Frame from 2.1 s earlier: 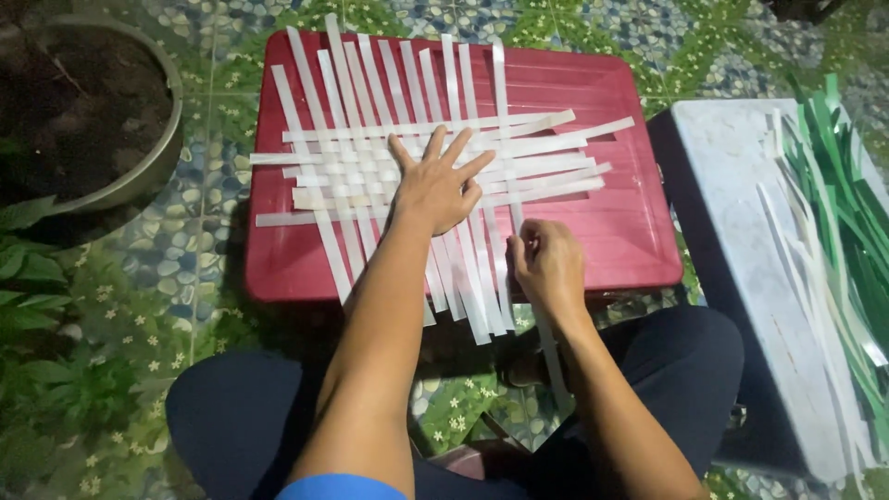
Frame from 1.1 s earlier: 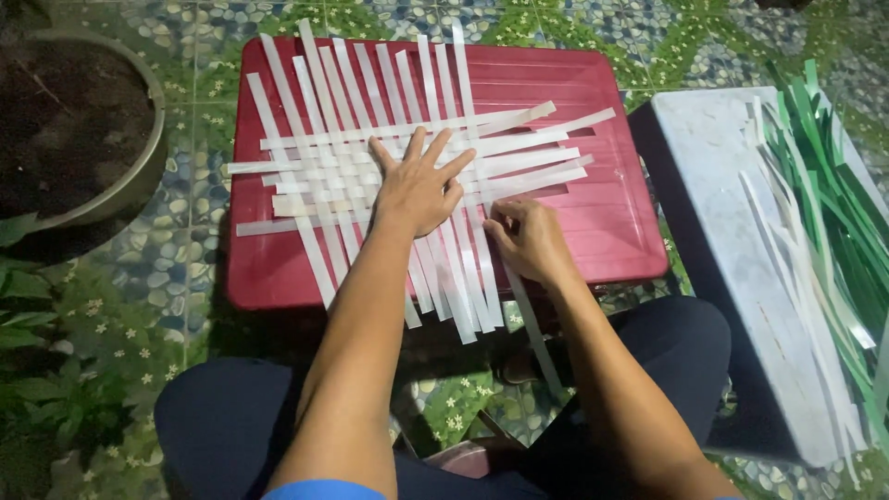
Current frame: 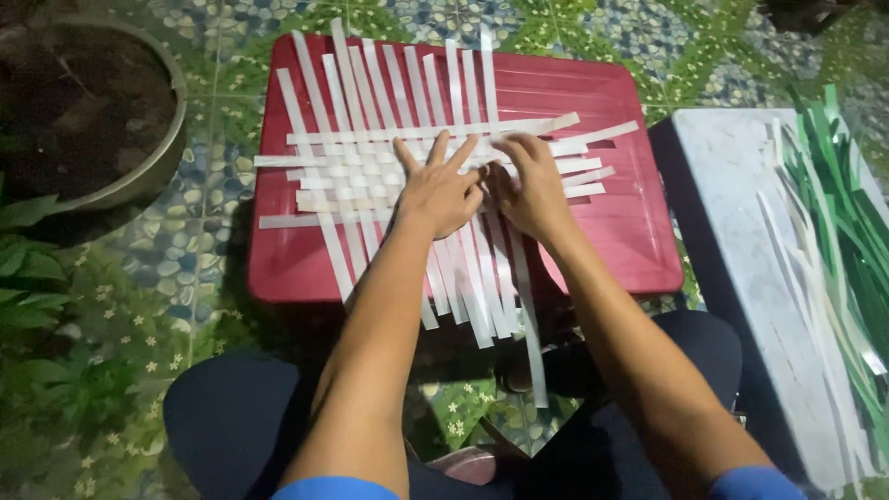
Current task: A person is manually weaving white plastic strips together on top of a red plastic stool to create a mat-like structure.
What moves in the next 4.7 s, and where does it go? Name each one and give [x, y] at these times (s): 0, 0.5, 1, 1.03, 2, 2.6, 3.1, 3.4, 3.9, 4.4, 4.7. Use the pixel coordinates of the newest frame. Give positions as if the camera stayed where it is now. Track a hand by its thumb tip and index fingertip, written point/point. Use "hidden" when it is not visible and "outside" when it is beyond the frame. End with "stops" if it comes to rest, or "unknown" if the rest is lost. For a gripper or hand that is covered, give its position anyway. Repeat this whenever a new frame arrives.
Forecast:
woven mat of white plastic strips: [413, 179] [413, 176] [414, 175] [415, 175] [413, 173] [412, 170] [412, 170] [417, 167] stops
left hand: [473, 192]/[485, 179] [447, 171]/[419, 115] [459, 166]/[414, 127] [460, 167]/[415, 127] [455, 156]/[418, 122] [435, 129]/[423, 128] [433, 140]/[422, 121] stops
right hand: [500, 169]/[494, 147] [472, 141]/[468, 124] [480, 145]/[466, 125] [481, 145]/[466, 125] [486, 147]/[466, 124] [476, 136]/[466, 125] [457, 172]/[468, 127] [453, 171]/[472, 124] [526, 212]/[520, 105] [523, 223]/[503, 122] [511, 224]/[495, 118]

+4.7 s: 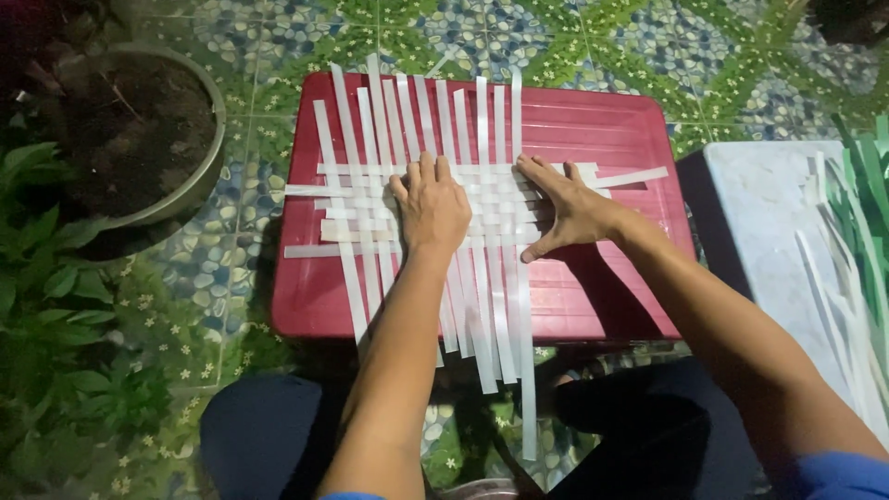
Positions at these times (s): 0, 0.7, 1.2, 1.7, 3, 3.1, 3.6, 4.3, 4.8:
woven mat of white plastic strips: [436, 204] [421, 198] [425, 203] [437, 225] [448, 221] [447, 216] [440, 217] [455, 216] [452, 221]
long white plastic strip: [522, 258] [498, 266] [465, 266] [483, 296] [472, 318] [474, 316] [468, 321] [468, 317] [471, 315]
left hand: [452, 182]/[446, 168] [445, 175]/[447, 159] [505, 240]/[491, 188] [570, 348]/[543, 321] [528, 372]/[542, 350] [529, 374]/[539, 351] [527, 377]/[527, 364] [530, 368]/[543, 348] [529, 369]/[546, 347]
right hand: [529, 270]/[516, 161] [503, 273]/[509, 174] [496, 270]/[507, 212] [545, 259]/[532, 247] [495, 280]/[487, 274] [481, 287]/[476, 280] [480, 294]/[482, 282] [554, 265]/[546, 257] [540, 250]/[537, 247]

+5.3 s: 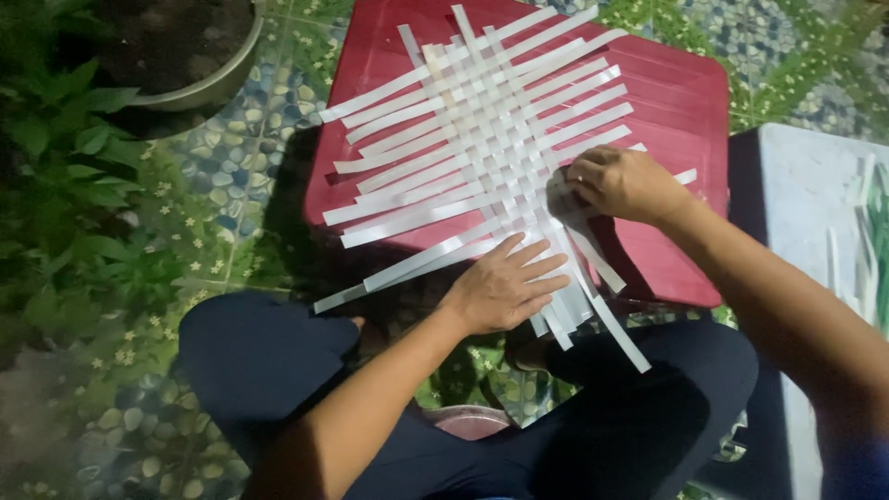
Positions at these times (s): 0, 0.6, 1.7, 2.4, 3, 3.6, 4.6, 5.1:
woven mat of white plastic strips: [500, 146] [493, 143] [499, 138] [504, 135] [498, 134] [496, 130] [498, 131] [501, 125]
left hand: [552, 298]/[571, 280] [593, 306]/[590, 268] [589, 291]/[590, 242] [581, 295]/[575, 256] [577, 290]/[572, 257] [581, 294]/[565, 268] [577, 296]/[553, 284] [576, 300]/[552, 292]
right hand: [573, 188]/[577, 180] [557, 228]/[554, 217] [566, 220]/[556, 209] [564, 208]/[564, 206] [554, 205]/[564, 204] [540, 194]/[539, 187] [542, 203]/[538, 192] [551, 210]/[544, 202]

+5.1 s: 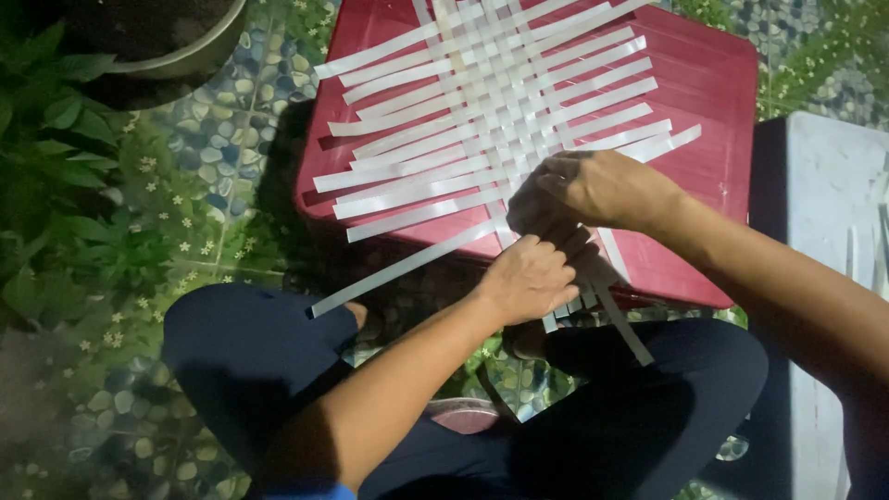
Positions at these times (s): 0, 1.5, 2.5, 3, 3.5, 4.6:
woven mat of white plastic strips: [507, 103] [499, 111] [492, 113] [492, 107] [497, 112] [499, 112]
left hand: [580, 294]/[555, 284] [452, 76]/[408, 18] [434, 128]/[418, 83] stops
right hand: [558, 198]/[551, 188] [502, 227]/[455, 145] [484, 221]/[447, 114] [543, 183]/[524, 121] [552, 208]/[538, 180] [532, 209]/[522, 177]

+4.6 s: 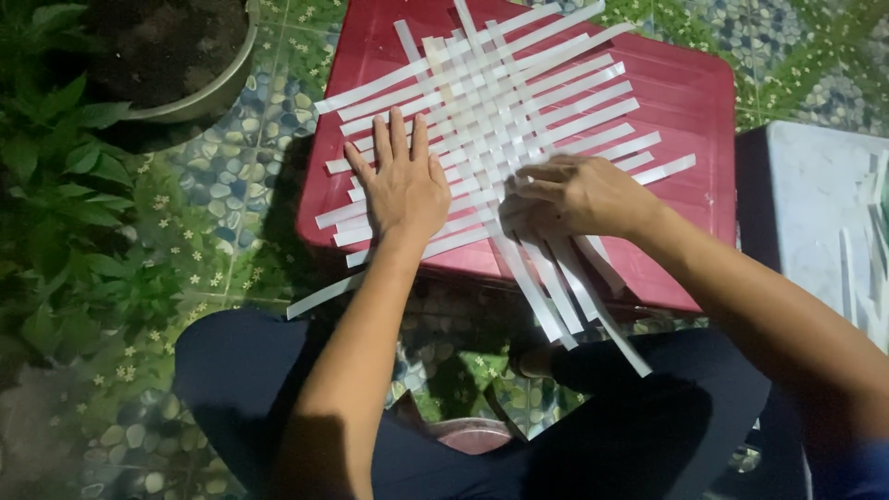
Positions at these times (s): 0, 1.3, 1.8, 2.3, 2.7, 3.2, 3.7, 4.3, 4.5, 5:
right hand: [526, 228]/[515, 198] [468, 64]/[462, 39] [471, 63]/[464, 44] [472, 71]/[466, 41] [436, 143]/[449, 69] [440, 141]/[444, 71] [453, 153]/[457, 73] [461, 154]/[471, 76] stops

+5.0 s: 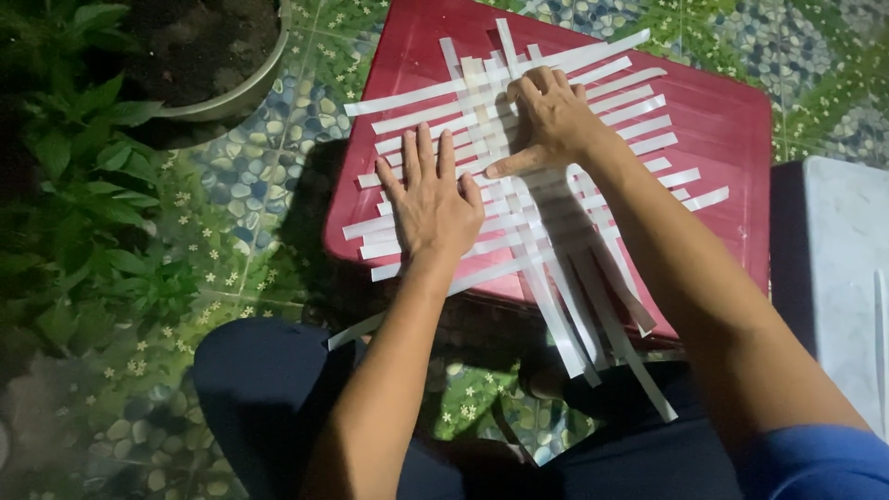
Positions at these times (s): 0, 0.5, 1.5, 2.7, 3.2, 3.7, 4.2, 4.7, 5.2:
right hand: [495, 178]/[512, 103] [498, 178]/[516, 95] [491, 179]/[504, 83] [521, 155]/[519, 53] [516, 155]/[494, 61] [519, 153]/[499, 71] [514, 155]/[504, 59] [572, 252]/[544, 174] [569, 257]/[540, 203]

